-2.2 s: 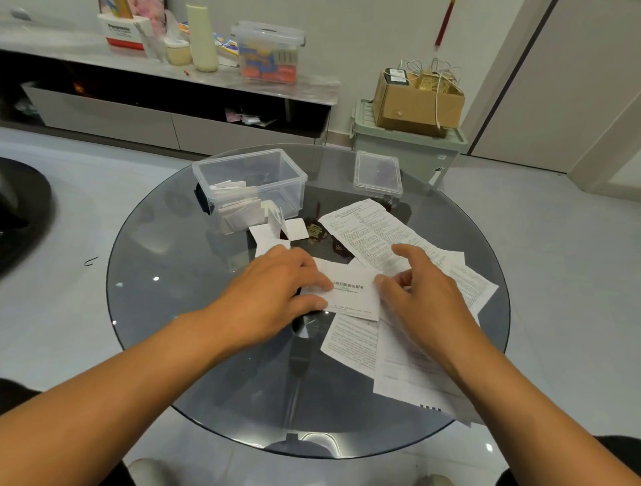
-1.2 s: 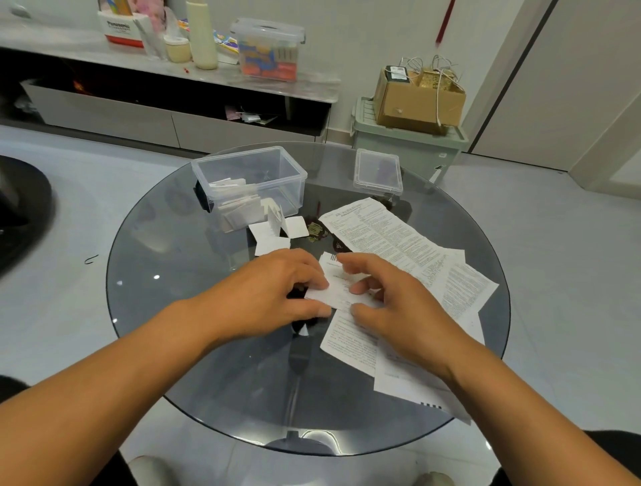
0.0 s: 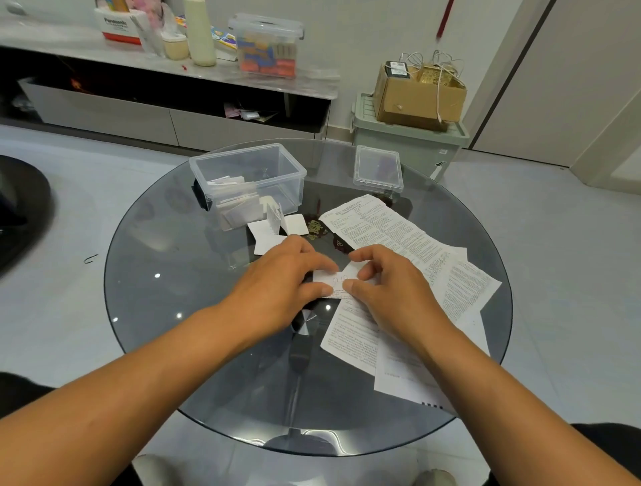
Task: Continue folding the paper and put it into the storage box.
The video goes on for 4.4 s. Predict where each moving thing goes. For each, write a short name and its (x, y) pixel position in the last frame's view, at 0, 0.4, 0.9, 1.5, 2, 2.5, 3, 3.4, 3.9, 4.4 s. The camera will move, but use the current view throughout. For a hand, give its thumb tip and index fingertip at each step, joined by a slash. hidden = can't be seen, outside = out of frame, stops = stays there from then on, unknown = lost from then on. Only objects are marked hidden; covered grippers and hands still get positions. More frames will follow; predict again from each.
white leaflet with printed title: (338, 281) (336, 286) (336, 291) (355, 277) (342, 260) (332, 263) (335, 275) (344, 262) (329, 260) (316, 283)
small folded white paper: (265, 238) (265, 238) (265, 238) (279, 248) (318, 271) (325, 265) hidden hidden hidden hidden
small folded printed paper: (273, 214) (273, 214) (273, 214) (273, 214) (273, 214) (273, 214) (280, 230) (293, 244) (311, 263) hidden
left hand: (332, 286)/(340, 262) (334, 301)/(334, 277) (334, 300)/(334, 257) (277, 249)/(257, 253) (329, 288)/(316, 285) (334, 285)/(314, 248) (277, 234)/(272, 199) (287, 235)/(287, 237) (307, 254)/(319, 264) (290, 246)/(303, 235)
right hand: (346, 278)/(349, 255) (330, 294)/(342, 279) (328, 302)/(349, 290) (331, 279)/(342, 280) (321, 264)/(316, 238) (335, 250)/(335, 269) (327, 280)/(327, 290) (335, 262)/(348, 274) (329, 267)/(323, 245) (323, 281)/(330, 284)

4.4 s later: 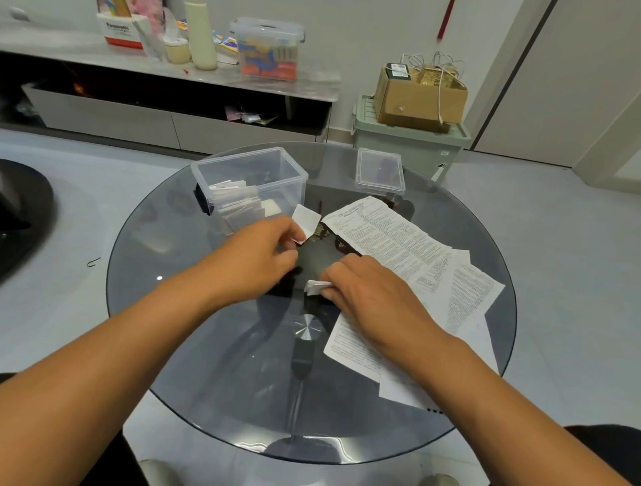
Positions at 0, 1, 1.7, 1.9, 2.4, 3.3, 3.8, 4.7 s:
clear plastic storage box: (250, 188) (250, 188) (250, 188) (250, 188) (250, 188) (276, 239) (290, 252) (284, 264)
white leaflet with printed title: (319, 288) (342, 249) (356, 245) (347, 240) (328, 257) (357, 196) (313, 223) (284, 233)
small folded white paper: (304, 221) (325, 264) hidden hidden hidden hidden hidden hidden
left hand: (292, 251)/(305, 239) (328, 261)/(321, 262) (335, 247)/(346, 240) (354, 238)/(359, 239) (326, 262)/(325, 260) (243, 260)/(253, 250) (278, 297)/(280, 236) (255, 272)/(289, 253)
right hand: (325, 286)/(332, 288) (339, 242)/(337, 256) (360, 232)/(355, 260) (356, 237)/(350, 271) (333, 260)/(326, 234) (353, 196)/(365, 197) (320, 226)/(324, 225) (275, 233)/(273, 229)

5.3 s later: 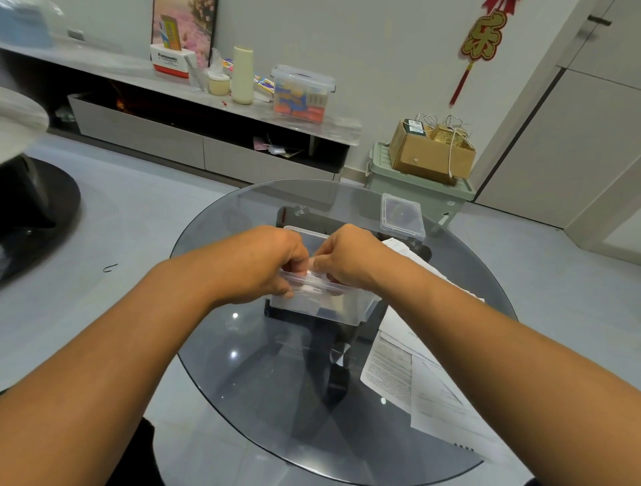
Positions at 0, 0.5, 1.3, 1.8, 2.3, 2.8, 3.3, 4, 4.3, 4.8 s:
clear plastic storage box: (322, 287) (321, 288) (290, 221) (285, 224) stops
densely printed white leaflet: (405, 252) (405, 252) (405, 252) (435, 280) (395, 314) (382, 307) (395, 308) (375, 309) (382, 314) (382, 314)
left hand: (296, 294)/(302, 285) (295, 290)/(297, 283) (267, 253)/(275, 221) (371, 324)/(386, 273) (349, 328)/(349, 326) (345, 323)/(333, 244) (352, 327)/(349, 308) (336, 313)/(345, 295) (347, 319)/(354, 277) (364, 293)/(380, 299)
right hand: (311, 263)/(317, 270) (322, 262)/(317, 263) (408, 314)/(411, 278) (422, 308)/(411, 301) (400, 378)/(386, 307) (368, 316)/(395, 267) (405, 285)/(407, 261) (370, 301)/(389, 303) (375, 305)/(391, 299) (373, 304)/(375, 291)

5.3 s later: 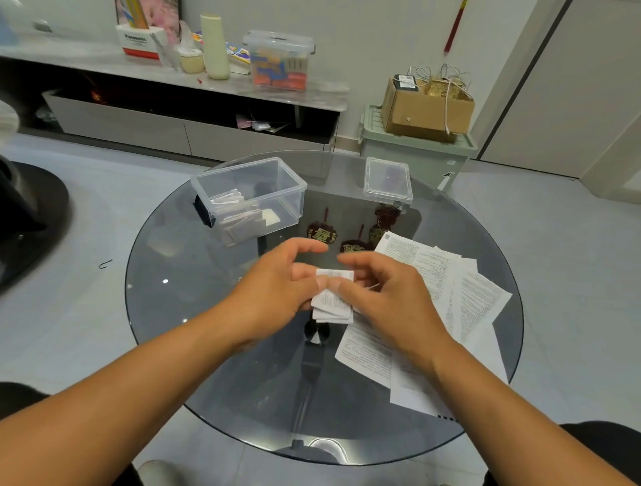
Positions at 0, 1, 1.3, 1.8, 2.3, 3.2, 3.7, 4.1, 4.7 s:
densely printed white leaflet: (333, 295) (331, 278) (285, 264) (263, 242) (266, 248) stops
two-column printed white leaflet: (421, 261) (421, 261) (421, 261) (411, 268) (368, 306) (383, 314) (379, 311) (375, 310) (378, 288)
left hand: (326, 279)/(326, 249) (320, 265)/(320, 273) (275, 257)/(275, 247) (316, 277)/(287, 243) (349, 363)/(354, 295) (359, 367)/(354, 309) (368, 369)/(355, 308) (362, 373)/(356, 295) (352, 303)/(341, 257)
right hand: (336, 277)/(336, 262) (347, 270)/(337, 272) (344, 308)/(359, 260) (375, 302)/(371, 298) (361, 363)/(347, 303) (397, 318)/(375, 285) (426, 287)/(416, 258) (393, 322)/(375, 268) (373, 299)/(387, 273)

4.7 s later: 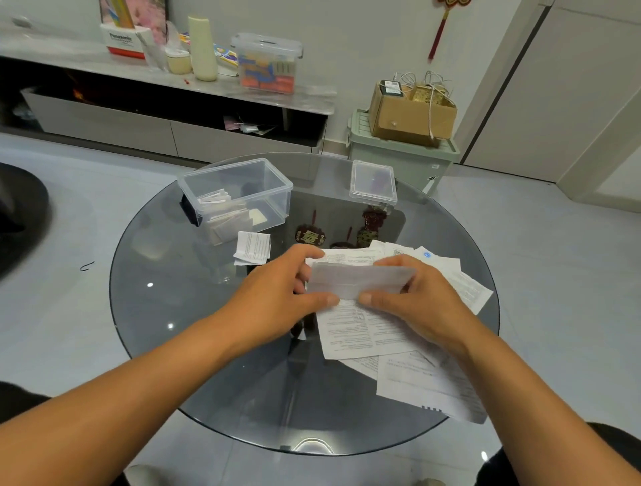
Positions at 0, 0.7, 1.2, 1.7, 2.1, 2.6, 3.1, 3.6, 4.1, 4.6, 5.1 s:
two-column printed white leaflet: (359, 280) (362, 283) (365, 295) (367, 301) (361, 305) (348, 253) (351, 264) (364, 264) (349, 277) (344, 274) (322, 284)
left hand: (337, 299)/(327, 255) (346, 277)/(344, 279) (343, 288)/(342, 285) (343, 289)/(341, 286) (342, 318)/(341, 264) (327, 274)/(326, 243) (345, 294)/(339, 259) (329, 275)/(343, 264) (329, 290)/(335, 251) (327, 290)/(334, 254) (327, 289)/(327, 266)
right hand: (358, 296)/(372, 270) (391, 265)/(373, 284) (383, 283)/(375, 309) (386, 286)/(371, 302) (373, 301)/(374, 299) (364, 263)/(391, 218) (367, 277)/(380, 239) (361, 284)/(363, 237) (350, 282)/(377, 283) (357, 256)/(350, 275) (334, 288)/(336, 277)

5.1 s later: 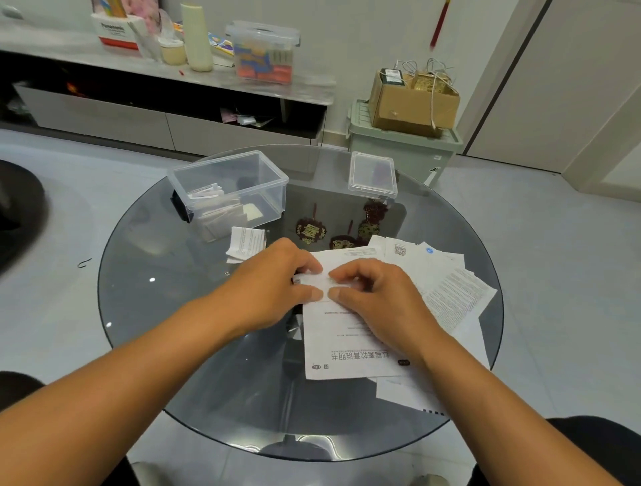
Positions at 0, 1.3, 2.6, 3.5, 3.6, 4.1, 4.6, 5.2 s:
two-column printed white leaflet: (317, 284) (261, 261) (261, 261) (261, 261) (261, 261) (261, 261) (261, 261) hidden
white leaflet with bold heading: (347, 331) (343, 306) (359, 283) (360, 287) (360, 289) (326, 293) (328, 285) (311, 258)
left hand: (323, 287)/(323, 263) (324, 295)/(327, 285) (335, 302)/(340, 273) (314, 312)/(349, 293) (312, 306)/(353, 291) (313, 297)/(327, 241) (304, 280)/(318, 275) (306, 270)/(294, 278)
right hand: (331, 286)/(333, 275) (352, 300)/(371, 233) (373, 317)/(369, 252) (367, 281)/(391, 293) (366, 276)/(392, 297) (339, 304)/(329, 285) (364, 296)/(340, 274) (358, 288)/(348, 277)

